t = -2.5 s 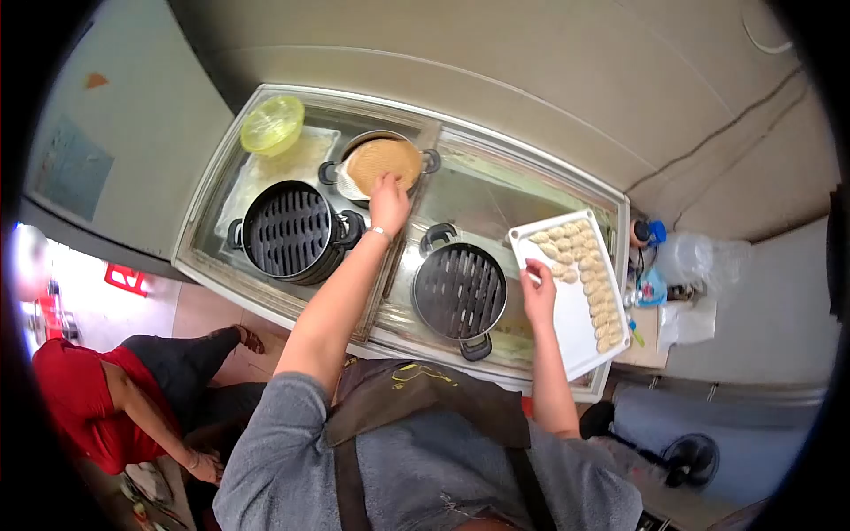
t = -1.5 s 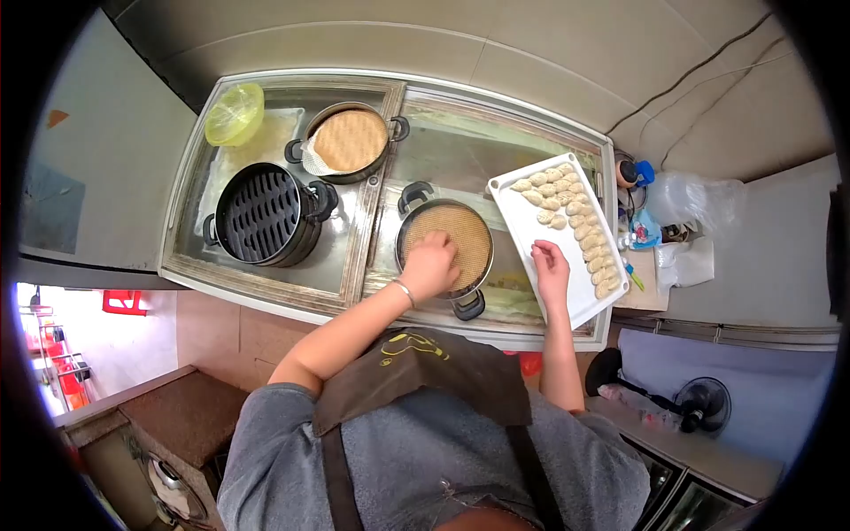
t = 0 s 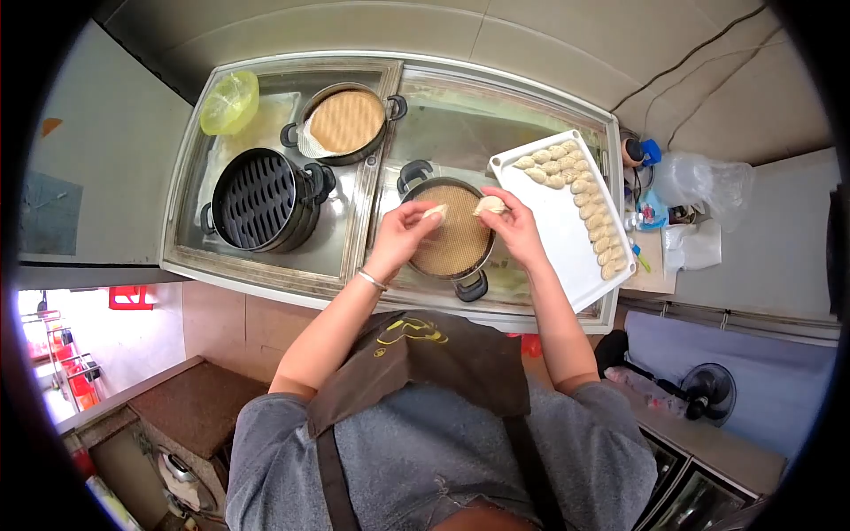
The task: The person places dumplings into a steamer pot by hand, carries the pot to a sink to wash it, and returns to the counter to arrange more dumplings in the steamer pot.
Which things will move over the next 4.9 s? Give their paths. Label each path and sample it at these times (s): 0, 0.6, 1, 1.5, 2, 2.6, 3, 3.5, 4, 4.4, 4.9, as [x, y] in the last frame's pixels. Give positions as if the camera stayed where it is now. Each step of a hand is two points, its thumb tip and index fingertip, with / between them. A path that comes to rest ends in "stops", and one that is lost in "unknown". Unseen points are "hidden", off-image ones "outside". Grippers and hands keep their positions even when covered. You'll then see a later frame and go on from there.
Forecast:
pleated dumpling: [434, 212] [436, 228] stops
pleated dumpling: [490, 204] [455, 229] stops
left hand: [436, 216]/[439, 209] [445, 236]/[437, 216] [446, 229]/[437, 204] [440, 224]/[433, 201] [439, 219]/[433, 197] [441, 213]/[437, 193] [480, 196]/[480, 187] [565, 220]/[571, 184] [570, 170]/[586, 152] [577, 191]/[576, 203] [577, 185]/[579, 202]
right hand: [480, 212]/[479, 194] [463, 239]/[479, 225] [591, 236]/[616, 221] [592, 240]/[615, 219] [583, 242]/[606, 219] [565, 211]/[600, 191] [595, 214]/[591, 192] [596, 217]/[594, 209] [600, 244]/[588, 235] [572, 206]/[586, 194] [573, 205]/[584, 192]

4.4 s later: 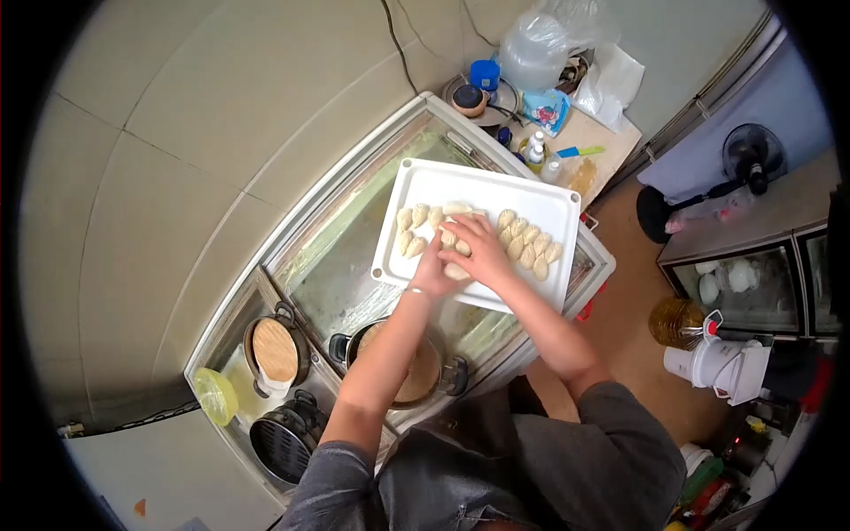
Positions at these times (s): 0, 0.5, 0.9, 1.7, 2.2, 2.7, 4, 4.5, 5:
left hand: [443, 230]/[459, 231] [437, 224]/[460, 227] [412, 221]/[432, 222] [454, 233]/[472, 229] [429, 237]/[446, 237] [460, 238]/[479, 231] [366, 382]/[351, 365] [362, 376]/[359, 369] [365, 402]/[348, 386]
right hand: [450, 250]/[450, 226] [449, 250]/[444, 230] [508, 252]/[515, 218] [496, 251]/[500, 218] [508, 277]/[519, 241] [485, 258]/[486, 238] [374, 352]/[364, 349] [379, 356]/[365, 352] [434, 308]/[420, 299]

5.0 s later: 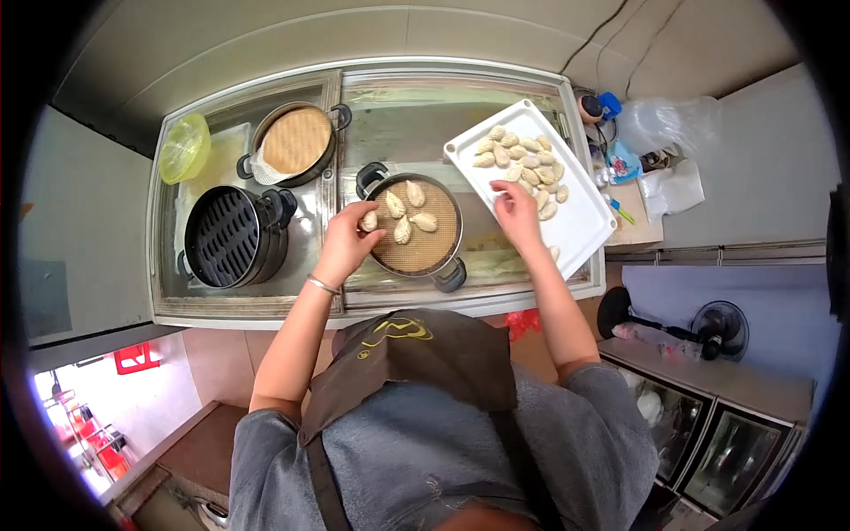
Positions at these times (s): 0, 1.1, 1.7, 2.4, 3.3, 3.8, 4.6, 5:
pleated dumpling: hidden [504, 207] [504, 207] [512, 207] [408, 254] stops
pleated dumpling: hidden hidden hidden hidden hidden [500, 216] [429, 250] [429, 248]
left hand: [380, 232]/[377, 206] [399, 251]/[395, 223] [425, 234]/[424, 223] [388, 250]/[387, 241] [381, 258]/[377, 255] [398, 257]/[387, 257] [410, 263]/[398, 258] [407, 260]/[394, 260]
right hand: [499, 201]/[495, 185] [456, 219]/[436, 203] [450, 219]/[439, 206] [515, 217]/[517, 199] [505, 229]/[498, 213] [497, 232]/[499, 207] [437, 251]/[433, 240] [431, 257]/[432, 243]

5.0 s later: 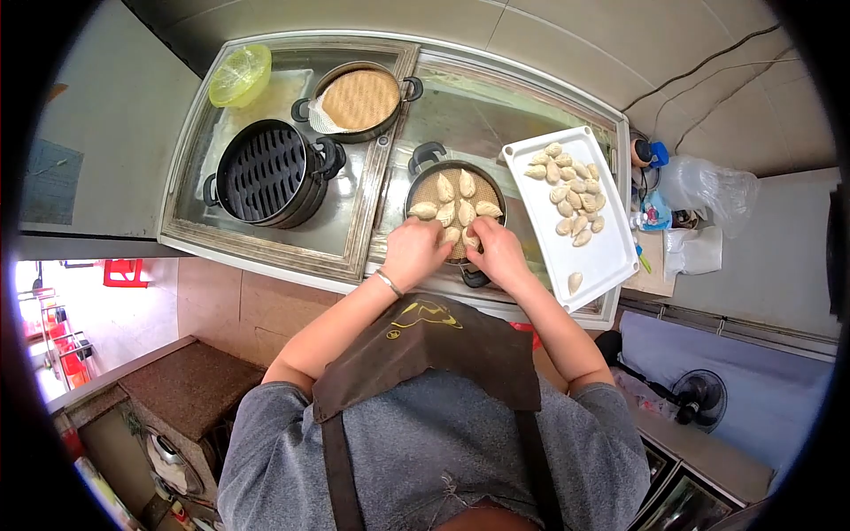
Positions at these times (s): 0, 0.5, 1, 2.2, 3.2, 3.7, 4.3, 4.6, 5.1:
black slotted steamer tier: [262, 171] [262, 171] [279, 170] [450, 228] [457, 209] stops
left hand: [447, 245]/[434, 241] [357, 138]/[352, 128] [210, 191]/[218, 194] [385, 163]/[398, 183] [442, 134]/[434, 153] [428, 133]/[426, 153] [425, 146]/[425, 163] [423, 155]/[427, 170] [421, 158]/[426, 172]
right hand: [470, 248]/[475, 234] [503, 230]/[511, 221] [526, 214]/[531, 215] [515, 268]/[500, 269] [487, 268]/[490, 268] [486, 267]/[483, 273] [485, 274]/[484, 276] [486, 274]/[483, 275] [486, 270]/[482, 268]

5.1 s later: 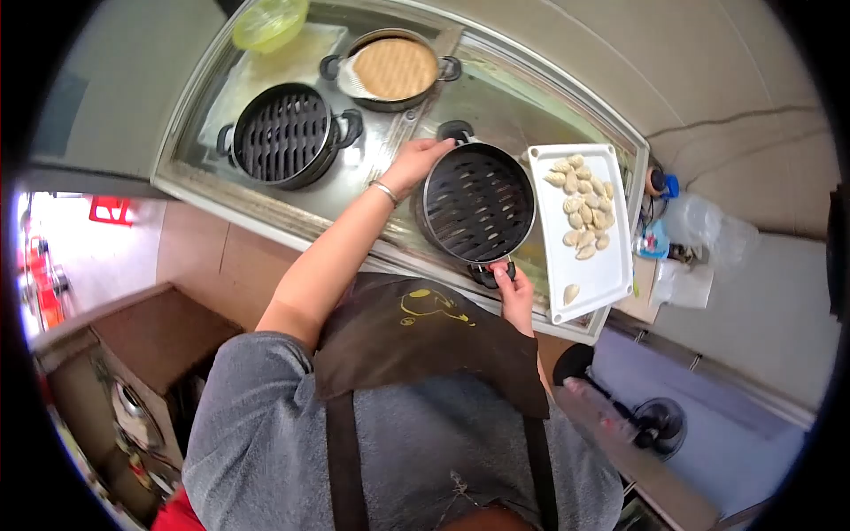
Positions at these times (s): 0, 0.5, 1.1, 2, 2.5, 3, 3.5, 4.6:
round tan steamer liner: [396, 68] [396, 68] [396, 68] [397, 61] [499, 197] [489, 207] stops
pleated dumpling: hidden hidden hidden hidden hidden hidden [603, 224] [510, 206]
left hand: [454, 143]/[455, 158] [456, 161]/[456, 157] [458, 162]/[456, 156] [404, 79]/[397, 78] [495, 232]/[496, 223] [479, 237]/[493, 213] [487, 212]/[495, 184] [477, 214]/[489, 206]
right hand: [497, 269]/[492, 266] [500, 246]/[501, 242] [498, 248]/[498, 240] [567, 262]/[569, 256] [587, 253]/[592, 247] [572, 231]/[596, 233] [594, 230]/[597, 230] [507, 214]/[512, 196]

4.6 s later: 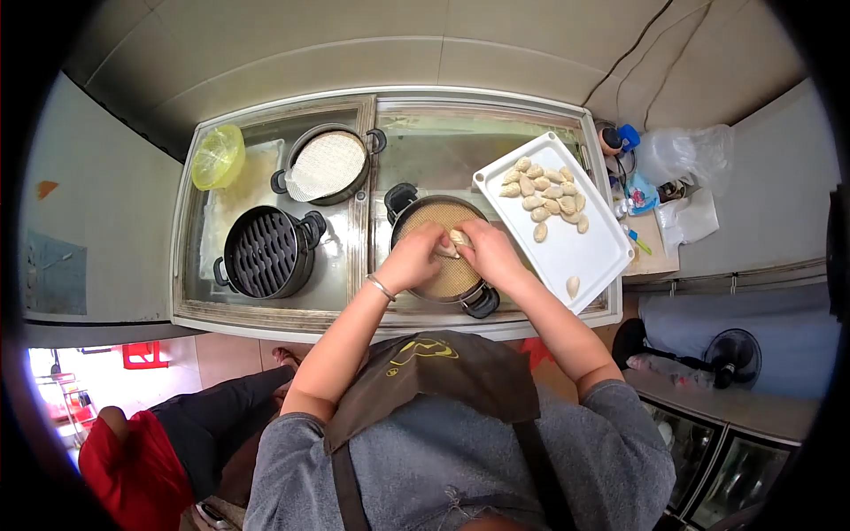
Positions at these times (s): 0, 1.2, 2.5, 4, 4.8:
pleated dumpling: hidden hidden [437, 248] [413, 239] [413, 239]
pleated dumpling: hidden hidden [460, 247] [426, 222] [426, 222]
left hand: [435, 259]/[441, 247] [436, 264]/[433, 250] [442, 266]/[446, 230] [402, 241]/[398, 217] [466, 248]/[469, 210]
right hand: [464, 246]/[461, 229] [559, 216]/[571, 194] [452, 246]/[434, 236] [528, 239]/[534, 212] [478, 232]/[463, 213]

